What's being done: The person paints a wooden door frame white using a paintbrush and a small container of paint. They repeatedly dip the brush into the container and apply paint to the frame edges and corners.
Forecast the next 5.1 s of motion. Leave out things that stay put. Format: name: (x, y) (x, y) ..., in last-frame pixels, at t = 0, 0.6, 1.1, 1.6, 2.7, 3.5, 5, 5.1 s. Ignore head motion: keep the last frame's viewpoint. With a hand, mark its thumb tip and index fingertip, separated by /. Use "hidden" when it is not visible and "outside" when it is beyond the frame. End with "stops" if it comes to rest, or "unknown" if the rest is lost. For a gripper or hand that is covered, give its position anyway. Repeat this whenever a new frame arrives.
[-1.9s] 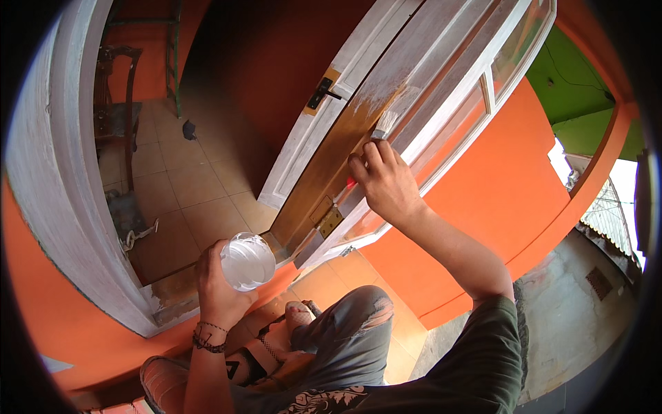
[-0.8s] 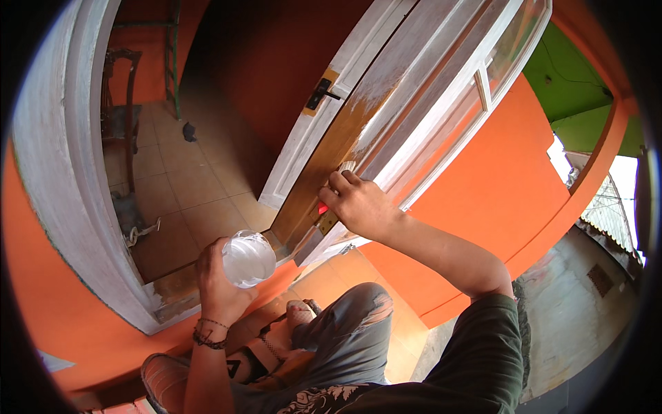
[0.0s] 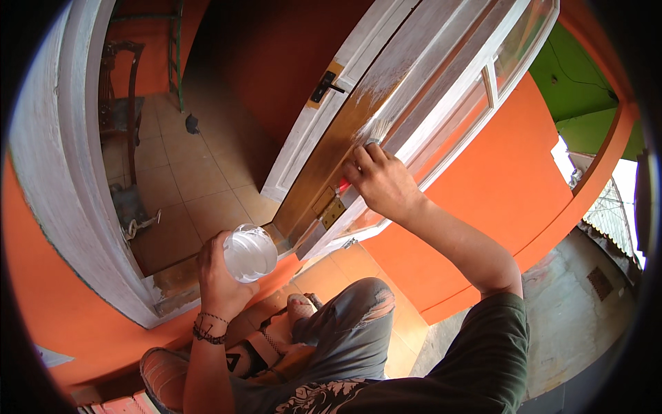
paintbrush with red-tipped wooden handle: (364, 153) (392, 107) (400, 106) (380, 128) (351, 156) (346, 161) (359, 149) (352, 156)
right hand: (364, 174)/(352, 163) (394, 104)/(396, 96) (388, 111)/(391, 103) (373, 146)/(367, 132) (347, 158)/(349, 151) (340, 164)/(342, 159) (350, 142)/(360, 144) (348, 149)/(349, 146)

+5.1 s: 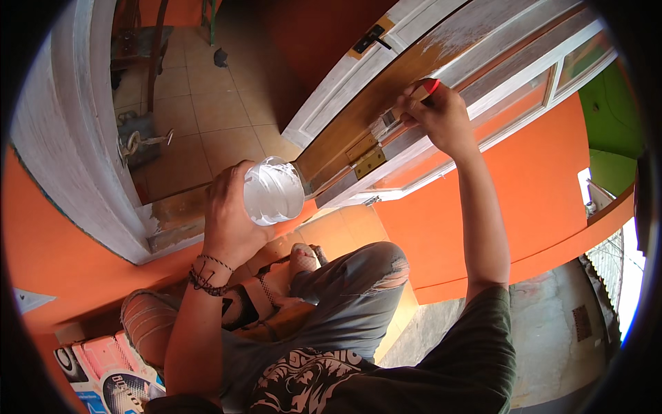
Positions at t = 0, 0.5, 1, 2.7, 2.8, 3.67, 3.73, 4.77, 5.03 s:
paintbrush with red-tipped wooden handle: (407, 108) (394, 106) (393, 105) (393, 110) (390, 111) (403, 108) (409, 106) (405, 120) (373, 150)
right hand: (405, 98)/(405, 96) (396, 100)/(395, 94) (389, 102)/(393, 96) (386, 112)/(397, 107) (385, 111)/(396, 106) (396, 107)/(403, 100) (404, 104)/(412, 99) (400, 140)/(393, 128) (371, 163)/(367, 152)

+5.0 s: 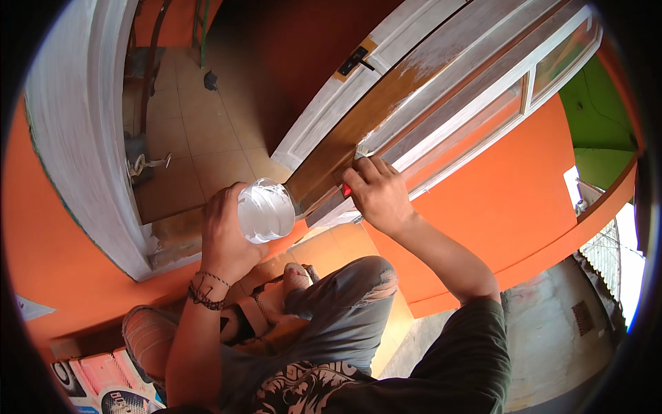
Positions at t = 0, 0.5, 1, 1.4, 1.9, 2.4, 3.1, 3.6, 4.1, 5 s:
paintbrush with red-tipped wooden handle: (356, 170) (428, 112) (432, 107) (467, 82) (486, 65) (359, 167) (376, 139) (381, 135) (390, 132) (460, 81)
right hand: (355, 181)/(351, 171) (419, 126)/(416, 113) (423, 108)/(427, 104) (464, 93)/(459, 85) (480, 63)/(482, 61) (357, 176)/(356, 169) (374, 139)/(376, 132) (382, 131)/(387, 124) (386, 133)/(393, 126) (452, 80)/(459, 79)

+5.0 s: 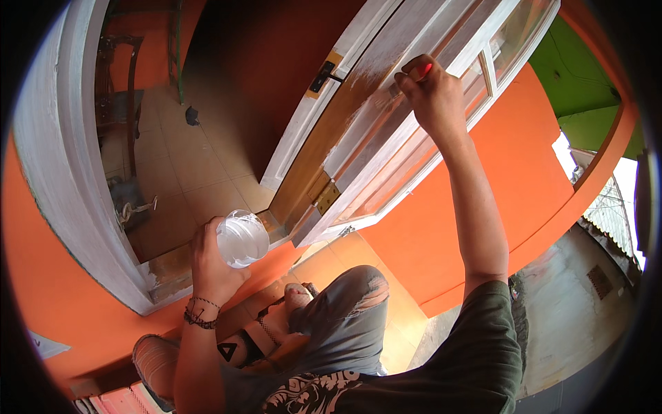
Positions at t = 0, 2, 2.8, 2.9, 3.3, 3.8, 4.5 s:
clear plastic cup of white paint: (242, 239) (243, 251) (244, 250) (242, 250) (241, 249) (241, 250) (233, 251)
paintbrush with red-tipped wooden handle: (410, 80) (275, 233) (281, 237) (286, 236) (285, 240) (276, 243) (271, 235)
left hand: (244, 263)/(225, 220) (241, 265)/(226, 223) (242, 264)/(228, 223) (241, 263)/(227, 223) (238, 261)/(226, 222) (238, 264)/(228, 225) (226, 267)/(218, 226)
right hand: (401, 81)/(409, 78) (269, 238)/(273, 226) (285, 243)/(283, 236) (286, 242)/(286, 236) (287, 246)/(283, 242) (285, 248)/(278, 245) (263, 238)/(272, 225)

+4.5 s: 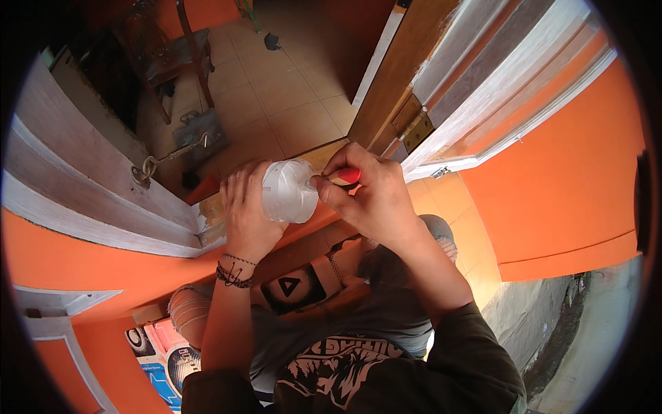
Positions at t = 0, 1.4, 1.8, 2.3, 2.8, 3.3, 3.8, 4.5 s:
clear plastic cup of white paint: (290, 191) (285, 181) (283, 179) (281, 178) (279, 177) (279, 178) (282, 175) (276, 179)
paintbrush with red-tipped wooden handle: (330, 179) hidden hidden (507, 16) (515, 49) (532, 22) (473, 50) (455, 64)
left hand: (283, 209)/(269, 163) (288, 207)/(263, 160) (288, 204)/(262, 160) (289, 203)/(262, 159) (285, 201)/(256, 157) (287, 204)/(259, 159) (292, 202)/(262, 155) (288, 206)/(256, 158)

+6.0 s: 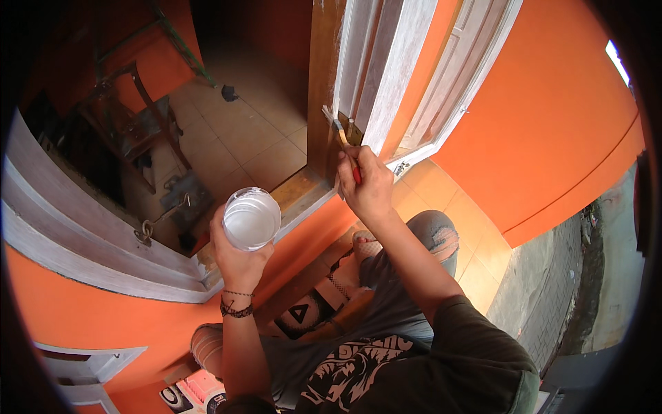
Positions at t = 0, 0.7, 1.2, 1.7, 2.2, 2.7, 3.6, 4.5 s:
paintbrush with red-tipped wooden handle: (344, 143) (338, 153) (344, 150) (331, 164) (331, 147) (327, 157) (329, 165) (326, 159)
right hand: (341, 154)/(349, 152) (336, 165)/(342, 161) (334, 170)/(343, 161) (323, 175)/(330, 166) (315, 172)/(322, 162) (312, 176)/(320, 163) (320, 184)/(325, 172) (314, 184)/(319, 171)

